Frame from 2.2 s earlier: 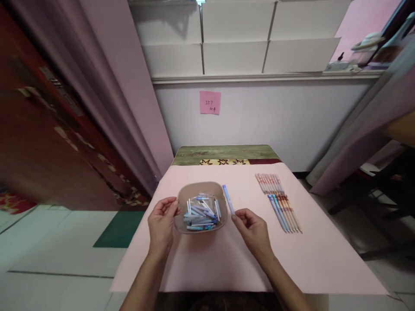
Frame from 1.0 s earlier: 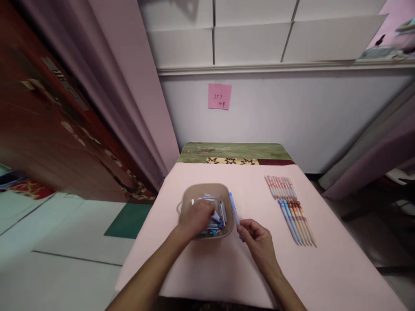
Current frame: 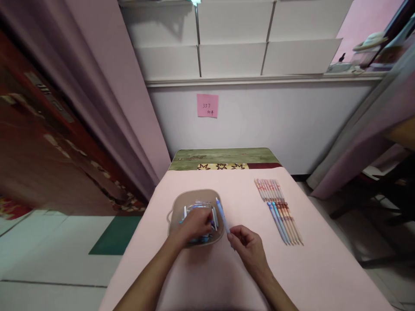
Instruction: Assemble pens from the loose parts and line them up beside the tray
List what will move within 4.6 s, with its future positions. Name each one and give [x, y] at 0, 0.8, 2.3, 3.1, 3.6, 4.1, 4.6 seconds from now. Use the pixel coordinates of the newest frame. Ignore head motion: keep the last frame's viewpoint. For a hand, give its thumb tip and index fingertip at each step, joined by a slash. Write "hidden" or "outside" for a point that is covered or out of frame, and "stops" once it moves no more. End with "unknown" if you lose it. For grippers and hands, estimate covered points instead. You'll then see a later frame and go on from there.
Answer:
blue pen: [223, 216] [201, 226] [222, 229] [271, 218] stops
right hand: [228, 234]/[229, 239] [216, 246]/[218, 251] [232, 245]/[232, 245] [278, 230]/[276, 231] [277, 230]/[277, 231] stops

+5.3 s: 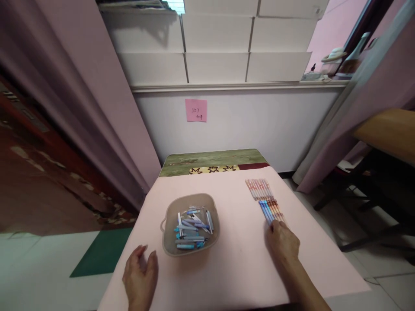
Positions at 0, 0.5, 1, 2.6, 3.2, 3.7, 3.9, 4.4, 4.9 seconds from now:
blue pen: [265, 213] [264, 222] stops
lilac pen upper barrel: hidden hidden hidden hidden [190, 202] [155, 212] [159, 218] [154, 222] [152, 221]
left hand: [153, 253]/[146, 247] [147, 250]/[142, 246] [169, 218]/[162, 211] unknown
right hand: [273, 226]/[272, 230] [264, 223]/[267, 224] [199, 228]/[199, 230] [197, 208]/[198, 201] [198, 205]/[195, 209] [203, 203]/[201, 205] [195, 208]/[193, 209] [196, 208]/[196, 208] [196, 224]/[196, 223]

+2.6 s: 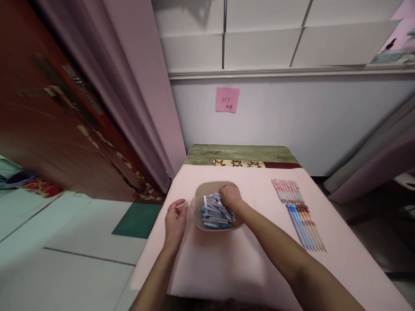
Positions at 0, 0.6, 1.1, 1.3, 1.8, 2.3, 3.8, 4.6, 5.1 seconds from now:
lilac pen upper barrel: hidden [217, 191] [187, 196] [190, 202] [184, 205] [185, 203] [195, 200] [208, 196] [203, 194]
white pen refill: hidden hidden hidden hidden hidden hidden hidden [234, 197] [228, 205]
right hand: [220, 198]/[222, 192] [225, 196]/[221, 199] [229, 195]/[226, 196] [220, 197]/[217, 199] [221, 198]/[221, 198] [221, 213]/[220, 212] unknown

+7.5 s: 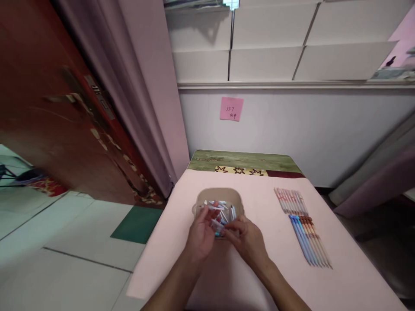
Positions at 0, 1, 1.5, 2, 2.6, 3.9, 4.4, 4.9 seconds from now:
lilac pen upper barrel: [206, 213] [199, 209] [202, 207] [205, 208] [210, 209] [212, 210] [213, 210] [217, 210]
white pen refill: [217, 222] [210, 210] [219, 213] [221, 214] hidden hidden hidden hidden
lilac pen lower barrel: hidden [239, 215] [240, 222] [240, 222] [233, 220] [227, 219] [226, 220] [228, 222]
left hand: [207, 207]/[212, 204] [203, 208]/[205, 207] [211, 208]/[209, 208] [215, 207]/[212, 210] [219, 209]/[216, 209] [217, 208]/[214, 211] [219, 209]/[217, 210] [223, 212]/[222, 213]
right hand: [225, 229]/[225, 228] [236, 216]/[235, 219] [234, 219]/[232, 221] [234, 219]/[231, 219] [232, 221]/[232, 221] [234, 222]/[233, 231] [232, 224]/[233, 235] [235, 223]/[230, 235]

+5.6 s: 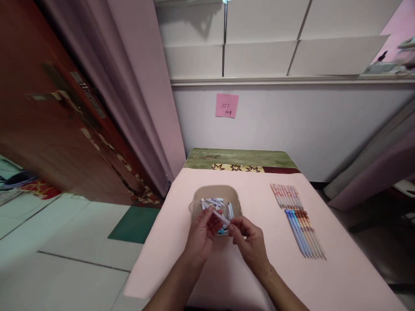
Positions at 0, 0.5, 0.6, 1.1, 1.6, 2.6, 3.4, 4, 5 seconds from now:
lilac pen upper barrel: [211, 210] [218, 209] [219, 210] [221, 243] [311, 191] [301, 192] stops
lilac pen lower barrel: [224, 219] [219, 233] [219, 235] [230, 237] [314, 202] [305, 202] stops
short lilac pen barrel: hidden hidden hidden hidden hidden hidden hidden [230, 195] [246, 198]
left hand: [213, 208]/[213, 208] [220, 211]/[221, 210] [220, 212]/[221, 211] [232, 226]/[233, 237] [184, 223]/[183, 225] [186, 229]/[186, 227] [185, 231]/[185, 229] [183, 220]/[182, 220] [213, 225]/[216, 226]
right hand: [231, 226]/[229, 228] [219, 244]/[221, 246] [218, 249]/[222, 247] [238, 237]/[230, 230] [313, 200]/[315, 203] [305, 196]/[310, 196] unknown

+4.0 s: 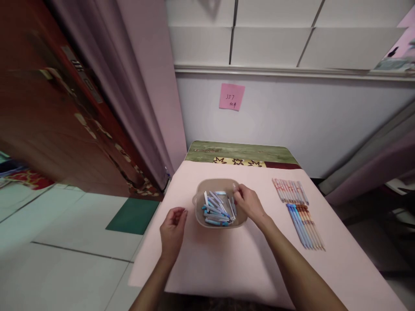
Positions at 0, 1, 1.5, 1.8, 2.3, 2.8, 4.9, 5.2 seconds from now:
short lilac pen barrel: [235, 187] [253, 191] [244, 191] [243, 190] [241, 188] [239, 186] [257, 199] [260, 198]
left hand: [188, 212]/[186, 212] [218, 217]/[220, 218] [218, 217]/[219, 217] [216, 213]/[218, 209] [206, 201]/[207, 196] [208, 199]/[208, 194] [219, 212]/[217, 211] [222, 207]/[219, 206]
right hand: [236, 192]/[234, 195] [251, 195]/[247, 190] [240, 192]/[238, 193] [232, 197]/[231, 198] [227, 199]/[226, 197] [232, 187]/[231, 191] [249, 198]/[247, 203] [252, 199]/[248, 199]

